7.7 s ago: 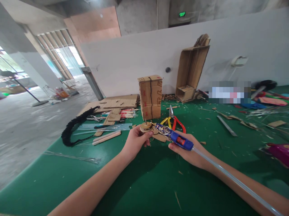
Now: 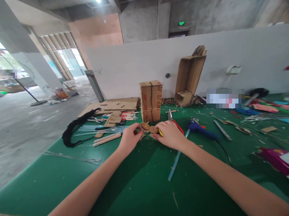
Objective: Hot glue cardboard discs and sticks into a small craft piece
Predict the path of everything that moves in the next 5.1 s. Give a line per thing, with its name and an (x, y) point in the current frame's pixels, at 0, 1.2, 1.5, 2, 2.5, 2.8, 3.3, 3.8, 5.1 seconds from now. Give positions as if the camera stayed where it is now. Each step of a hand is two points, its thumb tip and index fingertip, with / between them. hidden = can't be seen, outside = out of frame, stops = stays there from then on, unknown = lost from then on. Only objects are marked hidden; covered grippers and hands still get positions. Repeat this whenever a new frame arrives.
cardboard disc on a stick: (145, 127) (149, 130) (149, 130) (149, 131) (150, 134) stops
small cardboard disc: (153, 130) (153, 122) (154, 122) (153, 124) (154, 129) (154, 129) (152, 134) (151, 134) (149, 135)
left hand: (144, 131)/(144, 131) (148, 134)/(146, 138) (148, 134)/(146, 138) (148, 134)/(146, 139) (148, 136)/(147, 140) (145, 135)/(144, 141) (147, 138)/(145, 143) (145, 138)/(145, 140) (144, 139)/(145, 140)
right hand: (154, 134)/(156, 130) (158, 125)/(154, 122) (158, 124)/(155, 122) (155, 128)/(153, 124) (158, 133)/(153, 128) (157, 133)/(154, 130) (157, 138)/(152, 132) (153, 136)/(151, 133) (152, 136)/(149, 133)

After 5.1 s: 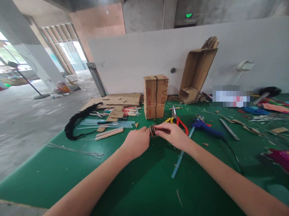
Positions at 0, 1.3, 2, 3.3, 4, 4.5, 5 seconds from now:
small cardboard disc: (154, 131) (154, 131) (153, 129) (152, 127) (153, 129) (153, 128) (151, 126)
right hand: (157, 132)/(152, 129) (158, 131)/(152, 127) (160, 131)/(157, 132) (161, 132)/(159, 132) (161, 129)/(161, 132) (160, 130)/(160, 131) (164, 128)/(164, 129)

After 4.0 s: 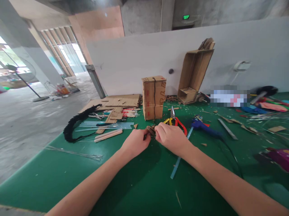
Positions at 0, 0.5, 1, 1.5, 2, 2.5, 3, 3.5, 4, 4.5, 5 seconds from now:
blue hot glue gun: (199, 125) (199, 125) (199, 125) (199, 125) (200, 124) (184, 130) (174, 126) (172, 130) (172, 129) (182, 132) (170, 139)
cardboard disc on a stick: (150, 131) (151, 131) (149, 128) (145, 123) (144, 121) (145, 121) (152, 128) (153, 129) (153, 129) (145, 121) (147, 121)
small cardboard disc: (152, 130) (151, 129) (149, 127) (146, 121) (145, 120) (146, 119) (154, 126) (154, 127) (155, 128) (146, 119) (148, 120)
left hand: (148, 135)/(148, 141) (148, 135)/(148, 141) (147, 132)/(147, 138) (145, 127)/(146, 129) (143, 126)/(142, 129) (142, 125)/(144, 127) (151, 131)/(152, 134) (151, 131)/(150, 135) (152, 134)/(151, 137) (144, 125)/(145, 129) (144, 125)/(143, 130)
right hand: (159, 130)/(159, 132) (158, 131)/(158, 132) (162, 129)/(162, 130) (172, 127)/(169, 119) (207, 130)/(206, 127) (178, 132)/(177, 129) (163, 131)/(160, 128) (162, 136)/(159, 132) (162, 136)/(159, 132) (167, 134)/(164, 131) (165, 143)/(168, 146)

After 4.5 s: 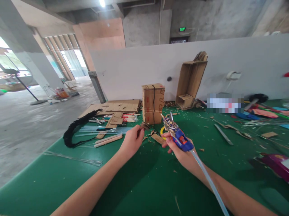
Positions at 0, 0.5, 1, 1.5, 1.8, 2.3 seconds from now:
blue hot glue gun: (179, 137) (169, 144) (166, 146) stops
right hand: (166, 139)/(163, 136) (164, 148)/(167, 151) (162, 149)/(163, 150) unknown

